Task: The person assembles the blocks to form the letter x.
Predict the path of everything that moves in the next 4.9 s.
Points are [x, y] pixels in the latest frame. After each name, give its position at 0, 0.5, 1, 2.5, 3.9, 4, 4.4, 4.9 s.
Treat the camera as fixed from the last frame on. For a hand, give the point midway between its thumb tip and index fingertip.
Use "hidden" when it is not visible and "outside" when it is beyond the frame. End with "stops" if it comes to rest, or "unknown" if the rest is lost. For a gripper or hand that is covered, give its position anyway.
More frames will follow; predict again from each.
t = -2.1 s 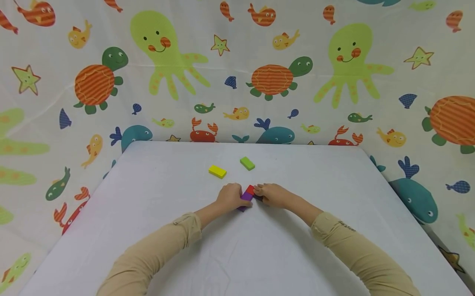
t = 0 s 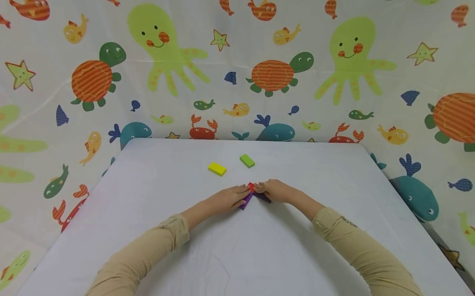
right hand: [255, 192] [256, 191] [254, 191] [251, 175] [248, 163] stops

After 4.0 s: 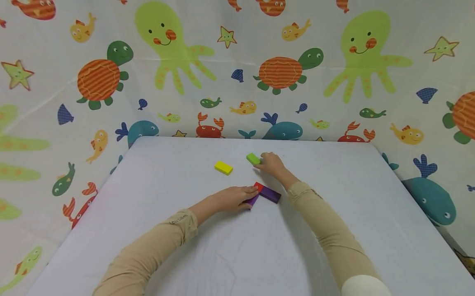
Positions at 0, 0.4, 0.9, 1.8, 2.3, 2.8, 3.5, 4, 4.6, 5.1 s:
light green block: [254, 160] [253, 159] [253, 159] [263, 164] [268, 166] [269, 169] [266, 174] stops
right hand: [254, 162] [252, 165] [252, 164] [263, 164] [268, 166] [269, 169] [267, 171] stops

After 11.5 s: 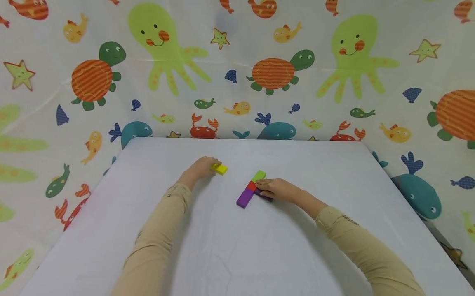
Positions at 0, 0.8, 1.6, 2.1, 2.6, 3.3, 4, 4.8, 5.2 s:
yellow block: [218, 168] [219, 168] [227, 174] [237, 179] [242, 181] stops
left hand: [213, 169] [213, 168] [222, 174] [233, 179] [237, 180] [238, 182] stops

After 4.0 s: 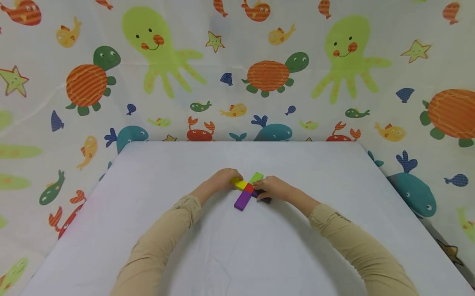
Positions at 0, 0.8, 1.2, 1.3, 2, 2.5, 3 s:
left hand: [235, 184] [236, 184] [238, 185] [238, 186] [241, 192] [241, 193] unknown

